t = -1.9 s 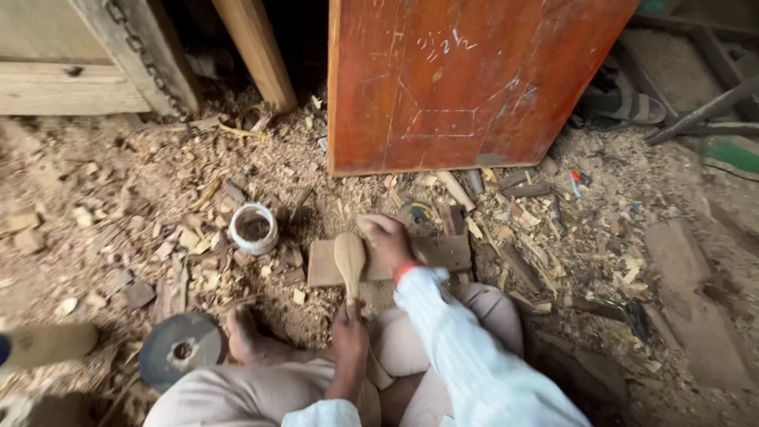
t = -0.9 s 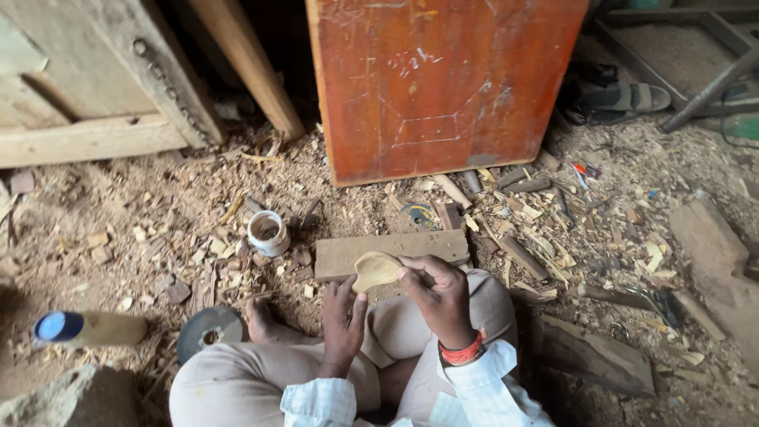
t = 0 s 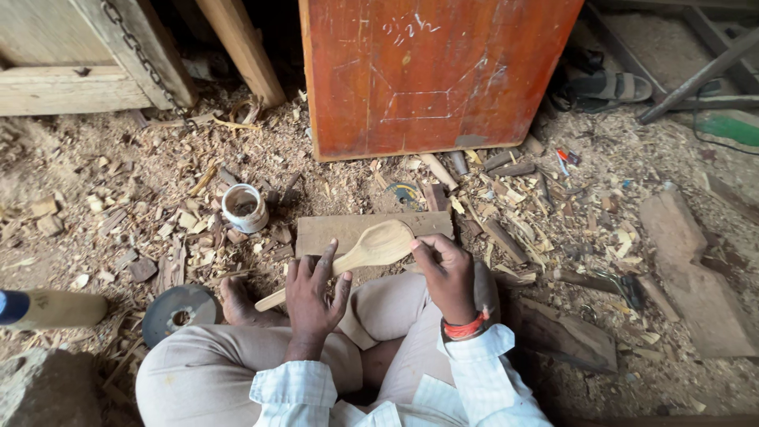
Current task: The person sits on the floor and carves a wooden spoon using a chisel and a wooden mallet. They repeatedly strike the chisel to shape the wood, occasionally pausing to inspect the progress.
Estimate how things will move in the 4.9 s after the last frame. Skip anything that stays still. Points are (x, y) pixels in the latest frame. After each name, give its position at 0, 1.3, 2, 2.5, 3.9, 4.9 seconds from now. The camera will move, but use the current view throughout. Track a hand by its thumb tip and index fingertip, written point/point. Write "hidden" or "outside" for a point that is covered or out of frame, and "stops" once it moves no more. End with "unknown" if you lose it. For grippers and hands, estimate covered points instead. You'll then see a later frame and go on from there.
carved wooden spoon: (353, 259) (359, 258) (358, 246) (312, 206) (328, 253) (337, 242)
small piece of sandpaper: (425, 247) (406, 256) (400, 231) hidden hidden hidden
left hand: (349, 273)/(333, 240) (348, 274)/(344, 241) (351, 259)/(345, 262) (323, 230)/(320, 227) (325, 269)/(322, 274) (381, 284)/(383, 271)
right hand: (415, 244)/(415, 247) (396, 256)/(394, 255) (405, 239)/(402, 220) (521, 279)/(517, 277) (485, 305)/(481, 301) (466, 238)/(458, 237)

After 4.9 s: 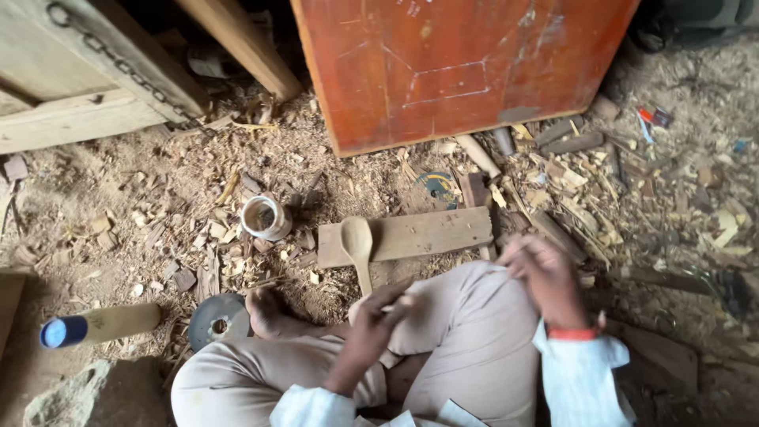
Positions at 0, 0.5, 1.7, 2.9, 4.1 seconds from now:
carved wooden spoon: (359, 256) (359, 256) outside (685, 313) (369, 227)
flat wooden plank: (406, 236) (406, 236) (412, 241) (368, 226) (375, 225)
thin metal chisel: hidden (309, 292) (408, 220) (368, 214) (273, 281)
left hand: (406, 307)/(410, 288) (311, 293)/(322, 290) (412, 243)/(412, 223) (400, 228)/(353, 224) (273, 284)/(287, 276)
right hand: (510, 251)/(502, 248) (406, 276)/(410, 266) (674, 289)/(675, 273) (622, 302)/(633, 281) (376, 252)/(395, 253)

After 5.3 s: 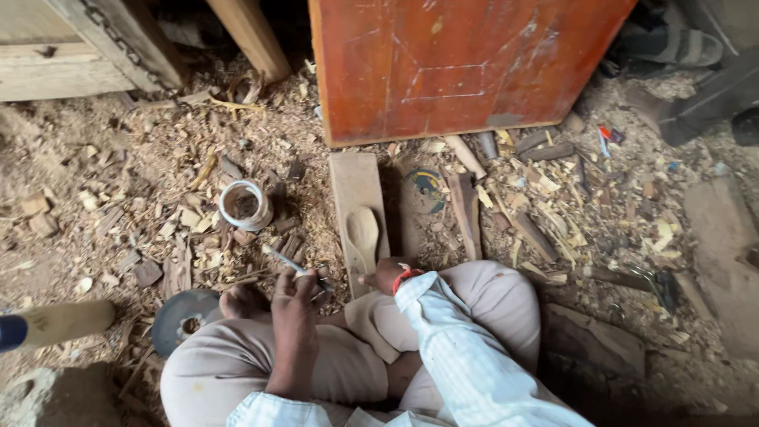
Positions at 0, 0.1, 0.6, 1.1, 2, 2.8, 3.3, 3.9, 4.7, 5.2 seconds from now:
thin metal chisel: (293, 266) (300, 264) (305, 251) (309, 240) (324, 236) hidden hidden hidden hidden hidden
club-shaped wooden mallet: (466, 211) (466, 211) (466, 211) (478, 215) (492, 159) (434, 190) (418, 185) (399, 182) (414, 183) (418, 184)
left hand: (308, 273)/(305, 265) (313, 271)/(312, 264) (327, 258)/(327, 256) (329, 237)/(316, 234) (347, 229)/(335, 226) (353, 192)/(351, 187) stops
right hand: (359, 282)/(383, 277) (361, 281)/(386, 279) (463, 231)/(475, 234) (480, 244)/(496, 237) (501, 203)/(492, 202) (444, 205)/(438, 210) (413, 203)/(425, 169) (396, 189)/(394, 167) (408, 193)/(414, 167) (408, 193)/(415, 170)

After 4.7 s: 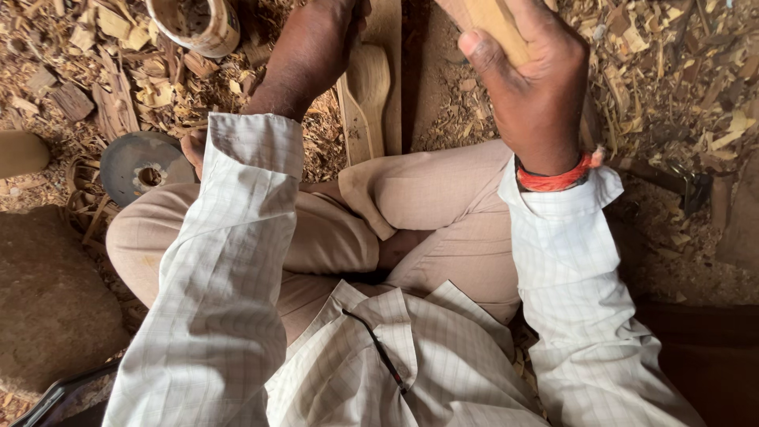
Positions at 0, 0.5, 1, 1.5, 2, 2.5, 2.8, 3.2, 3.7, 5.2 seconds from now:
club-shaped wooden mallet: (486, 18) (497, 22) (447, 21) (473, 19) (493, 27) (479, 31) (467, 32) (475, 33) (458, 33) outside
left hand: (358, 19)/(357, 11) (356, 20)/(356, 13) (357, 22)/(359, 14) (356, 25)/(356, 19) (348, 22)/(348, 18) (350, 27)/(349, 15) (358, 29)/(352, 16) (352, 34)/(349, 21) (350, 29)/(347, 15) (351, 37)/(337, 27)
right hand: (468, 37)/outside (469, 38)/outside (451, 41)/outside (449, 29)/(454, 3) (469, 44)/outside (455, 50)/outside (450, 47)/outside (449, 42)/outside (458, 58)/(467, 10) (426, 66)/outside

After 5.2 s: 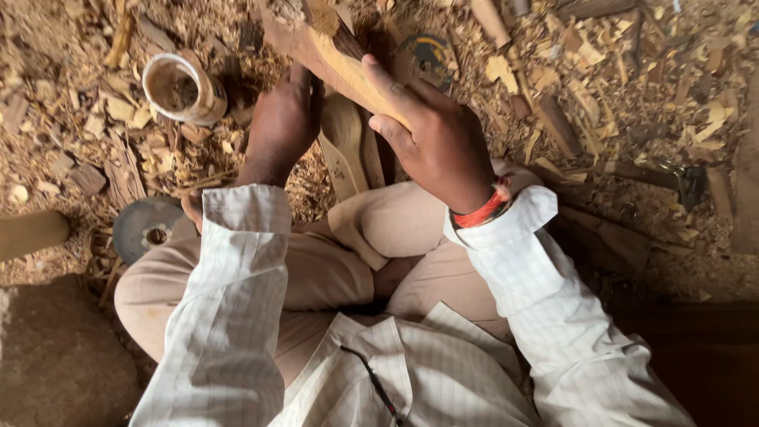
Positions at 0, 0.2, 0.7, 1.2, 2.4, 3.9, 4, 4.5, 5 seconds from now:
thin metal chisel: (296, 71) (298, 64) (297, 80) (300, 64) (288, 63) (308, 68) (294, 54) (316, 64) (317, 79)
club-shaped wooden mallet: (338, 62) (340, 49) (343, 71) (369, 62) (366, 55) (333, 58) (346, 53) (357, 51) (343, 63)
right hand: (373, 114)/(373, 49) (372, 114)/(378, 48) (380, 128)/(385, 61) (400, 126)/(412, 67) (399, 121)/(413, 59) (372, 115)/(377, 46) (379, 114)/(393, 46) (372, 119)/(395, 50) (373, 119)/(381, 53)

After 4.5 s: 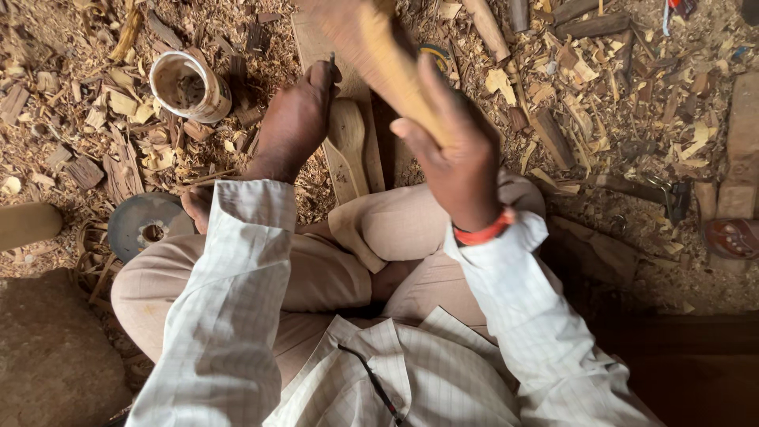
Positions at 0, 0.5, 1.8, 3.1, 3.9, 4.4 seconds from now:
thin metal chisel: (331, 65) (331, 80) (334, 58) (330, 53) (333, 47) (327, 43)
club-shaped wooden mallet: (382, 57) (365, 67) (387, 58) (404, 60) (382, 26) (394, 42)
left hand: (329, 84)/(322, 78) (334, 88)/(328, 84) (337, 83)/(327, 72) (339, 74)/(330, 69) (335, 79)/(331, 70) (336, 69)/(330, 61)
right hand: (390, 124)/(420, 59) (390, 123)/(403, 60) (396, 115)/(414, 58) (427, 136)/(457, 73) (398, 106)/(416, 36) (416, 116)/(447, 49)

